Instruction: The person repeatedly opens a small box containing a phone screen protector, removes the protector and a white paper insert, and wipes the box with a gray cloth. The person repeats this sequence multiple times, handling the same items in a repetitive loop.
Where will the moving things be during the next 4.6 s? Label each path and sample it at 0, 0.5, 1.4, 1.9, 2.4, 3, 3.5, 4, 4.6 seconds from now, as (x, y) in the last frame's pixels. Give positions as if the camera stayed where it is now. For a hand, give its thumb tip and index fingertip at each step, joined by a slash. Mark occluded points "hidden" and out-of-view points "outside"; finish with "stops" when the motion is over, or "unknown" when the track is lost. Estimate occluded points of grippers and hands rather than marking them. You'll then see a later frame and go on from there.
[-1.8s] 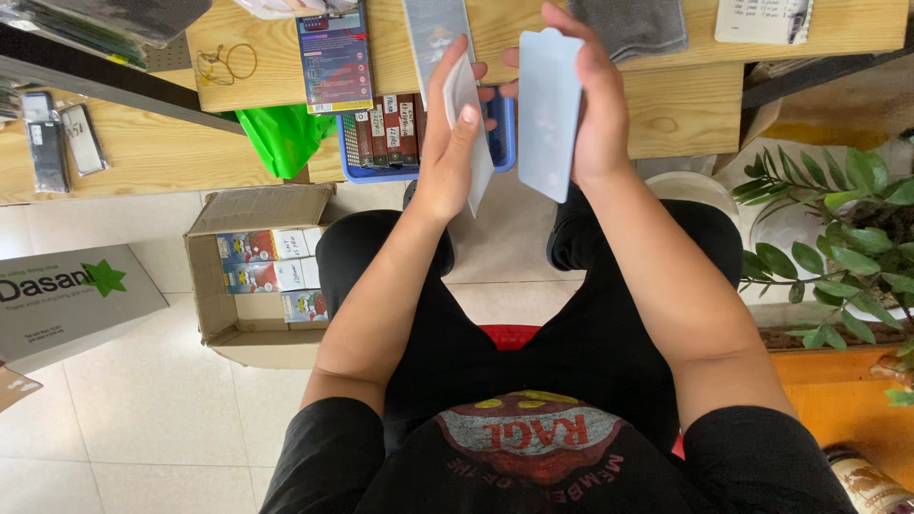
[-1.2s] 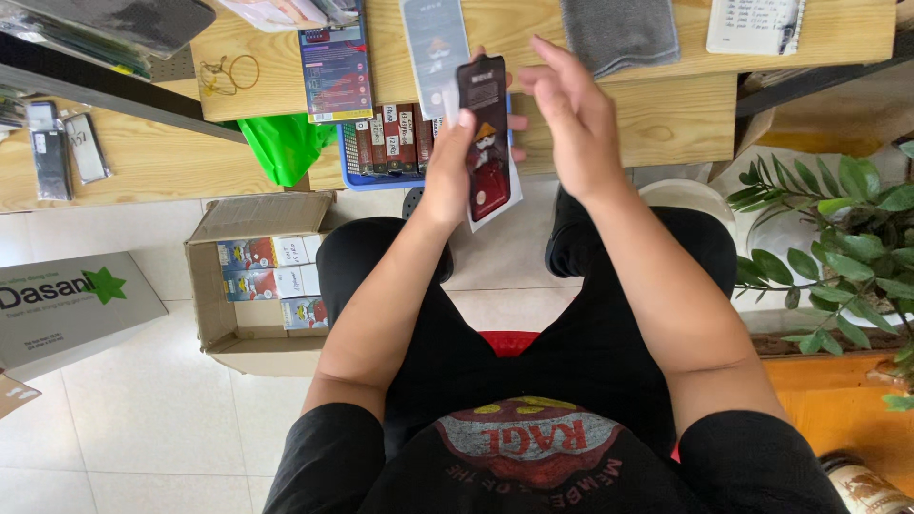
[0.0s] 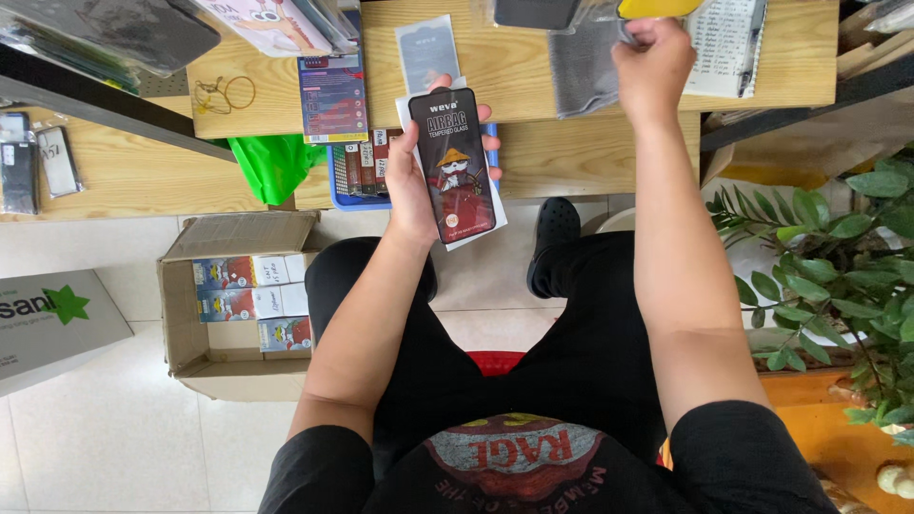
Weva tempered glass screen protector: (453, 164) (452, 164) (422, 150) (438, 154) (462, 166) (485, 185) (436, 144) (409, 140) (458, 168)
white paper sleeve: (496, 203) (495, 206) (469, 193) (475, 194) (495, 206) (489, 234) (395, 97) (348, 85) (415, 112)
gray cloth: (588, 66) (566, 45) (504, 121) (499, 119) (527, 120) (493, 116) (438, 179) (475, 225) (487, 137)
left hand: (415, 125)/(448, 84) (418, 125)/(451, 82) (375, 109)/(411, 58) (390, 101)/(450, 76) (425, 125)/(459, 83) (467, 138)/(504, 117) (383, 118)/(422, 69) (343, 100)/(382, 48) (416, 127)/(455, 81)
right hand: (618, 47)/(624, 27) (551, 81)/(553, 67) (506, 130)/(507, 107) (509, 149)/(505, 92) (521, 123)/(536, 111) (480, 119)/(495, 105) (431, 194)/(422, 191) (483, 199)/(475, 185) (474, 122)/(503, 111)

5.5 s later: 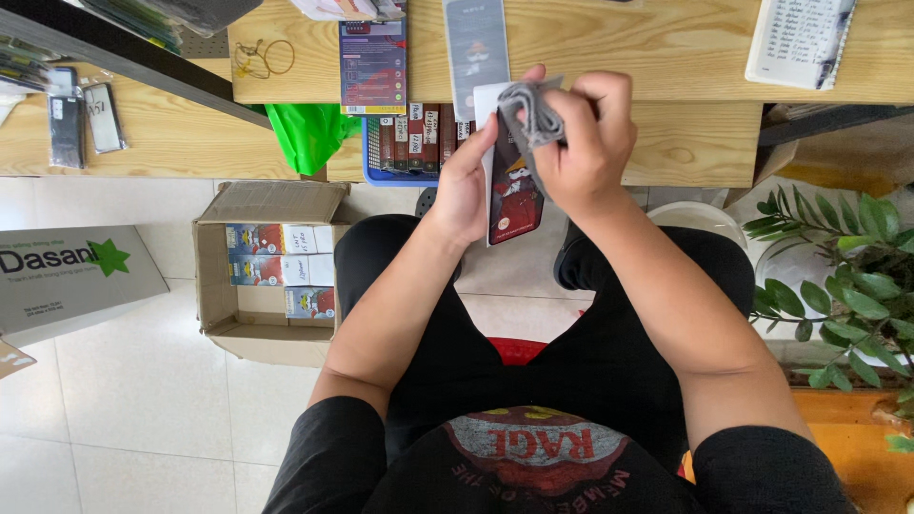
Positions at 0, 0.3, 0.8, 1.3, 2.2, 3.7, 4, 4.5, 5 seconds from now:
Weva tempered glass screen protector: (514, 171) (504, 140) (453, 135) (483, 152) (514, 166) (498, 146) (469, 139) (470, 138) (458, 131)
white paper sleeve: (487, 103) (473, 81) (415, 59) (456, 73) (481, 108) (478, 84) (450, 66) (447, 65) (427, 56)
gray cloth: (531, 117) (489, 160) (448, 253) (474, 238) (558, 111) (482, 169) (460, 218) stops
left hand: (495, 117)/(535, 75) (460, 103)/(507, 60) (388, 84)/(432, 37) (423, 100)/(485, 54) (463, 128)/(508, 103) (450, 102)/(508, 69) (417, 88)/(474, 52) (420, 83)/(474, 55) (401, 74)/(455, 47)
right hand: (532, 99)/(543, 97) (505, 154)/(500, 137) (468, 226)/(448, 230) (495, 222)/(481, 209) (566, 90)/(572, 85) (501, 151)/(490, 143) (474, 195)/(457, 196) (477, 188)/(461, 190) (457, 198)/(465, 193)

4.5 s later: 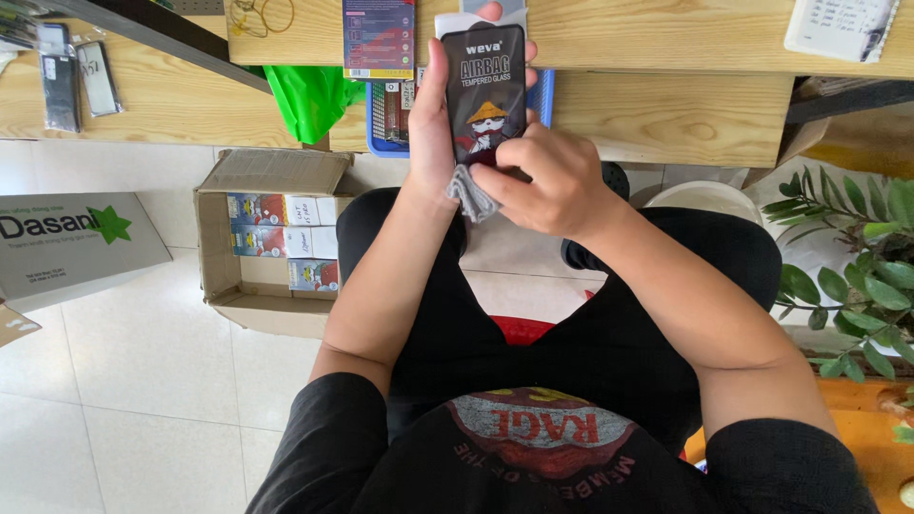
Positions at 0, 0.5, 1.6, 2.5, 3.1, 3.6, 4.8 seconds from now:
Weva tempered glass screen protector: (486, 107) (473, 99) (532, 141) (534, 140) (517, 110) (458, 100) (516, 126)
white paper sleeve: (463, 23) (441, 12) (503, 74) (503, 74) (513, 33) (421, 8) (495, 44)
gray cloth: (473, 193) (474, 194) (562, 68) (581, 60) (495, 141) (456, 221) (589, 82)
left hand: (433, 44)/(493, 12) (412, 33)/(472, 3) (481, 91)/(508, 54) (483, 96)/(530, 54) (464, 49)/(533, 13) (387, 27)/(451, 3) (468, 64)/(544, 30)
right hand: (491, 163)/(475, 165) (470, 173)/(478, 168) (579, 57)/(577, 50) (595, 47)/(596, 45) (513, 122)/(499, 115) (465, 190)/(455, 196) (589, 51)/(602, 53)

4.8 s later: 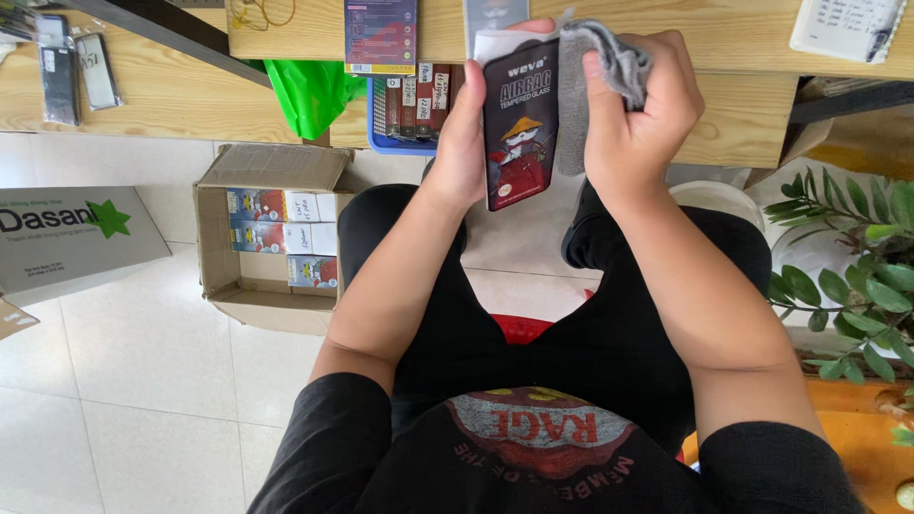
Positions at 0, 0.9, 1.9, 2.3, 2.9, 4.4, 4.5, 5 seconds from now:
Weva tempered glass screen protector: (520, 126) (490, 102) (474, 109) (483, 113) (496, 108) (499, 114) (499, 112) (492, 94)
white paper sleeve: (500, 43) (454, 22) outside (461, 4) (474, 1) (487, 7) (487, 4) outside
gray cloth: (594, 83) (481, 164) (648, 60) (709, 24) (649, 54) (752, 5) stops
left hand: (472, 62)/(549, 29) (422, 46)/(482, 6) (393, 28)/(509, 20) (414, 32)/(521, 27) (430, 31)/(542, 23) (436, 32)/(539, 32) (434, 30)/(539, 32) (422, 21)/outside
right hand: (594, 52)/(607, 54) (493, 160)/(483, 145) (685, 3)/(673, 41) outside (637, 23)/outside (643, 36)/(628, 39) (633, 26)/(626, 40) (607, 21)/(606, 30)

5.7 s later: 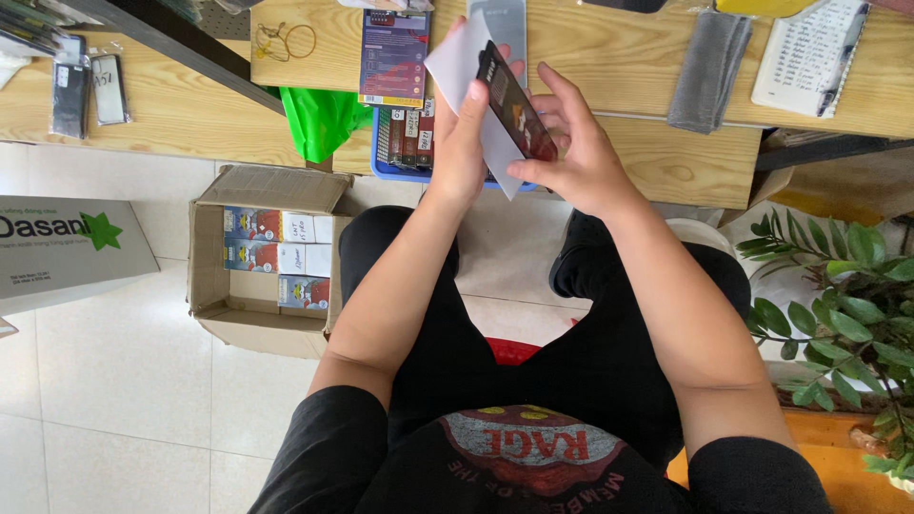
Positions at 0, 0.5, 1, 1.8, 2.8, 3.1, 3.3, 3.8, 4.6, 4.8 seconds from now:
Weva tempered glass screen protector: (517, 109) (589, 67) (553, 85) (560, 159) (571, 158) (611, 139) (629, 133) stops
white paper sleeve: (474, 100) (503, 107) (515, 138) (528, 115) (524, 108) (523, 132) stops
left hand: (478, 89)/(460, 28) (491, 82)/(488, 120) (518, 93)/(535, 101) (532, 113)/(546, 119) (539, 105)/(551, 118) (519, 93)/(523, 116) (525, 93)/(523, 118) (526, 93)/(522, 124) (530, 96)/(523, 107) (531, 95)/(526, 103)
right hand: (510, 171)/(542, 69) (548, 114)/(634, 41) (518, 139)/(584, 66) (636, 79)/(573, 59) (645, 104)/(567, 76) (712, 83)/(619, 50) (736, 71)/(637, 44) (729, 76)/(636, 53) (732, 72)/(634, 58) (735, 69)/(635, 60)

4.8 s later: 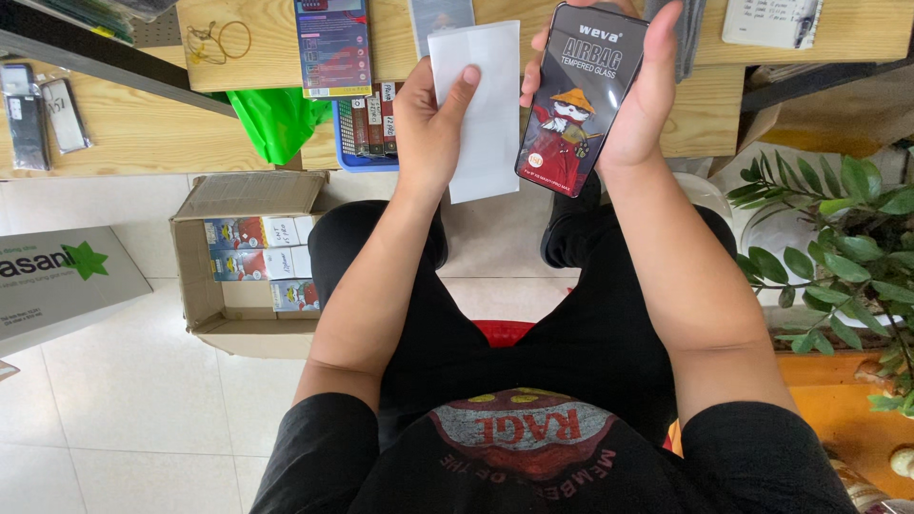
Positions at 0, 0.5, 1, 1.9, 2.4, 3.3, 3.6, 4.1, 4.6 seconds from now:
Weva tempered glass screen protector: (581, 100) (581, 100) (643, 75) (620, 73) (544, 91) (487, 66) (493, 78) (487, 92) (488, 85)
white paper sleeve: (478, 111) (479, 113) (494, 145) (539, 194) (534, 156) (487, 66) (490, 78) (484, 90) (485, 85)
left hand: (471, 68)/(470, 78) (464, 68)/(472, 78) (508, 114)/(492, 127) (556, 170)/(562, 164) (528, 119)/(534, 119) (467, 80)/(409, 58) (462, 83)/(408, 94) (467, 92)/(411, 110) (476, 88)/(410, 93)
right hand: (678, 13)/(572, 16) (676, 15)/(572, 15) outside/(626, 0) outside/(599, 2) (606, 15)/(535, 44) (521, 58)/(542, 58) (521, 63)/(566, 29) (520, 75)/(567, 39) (508, 75)/(576, 22)

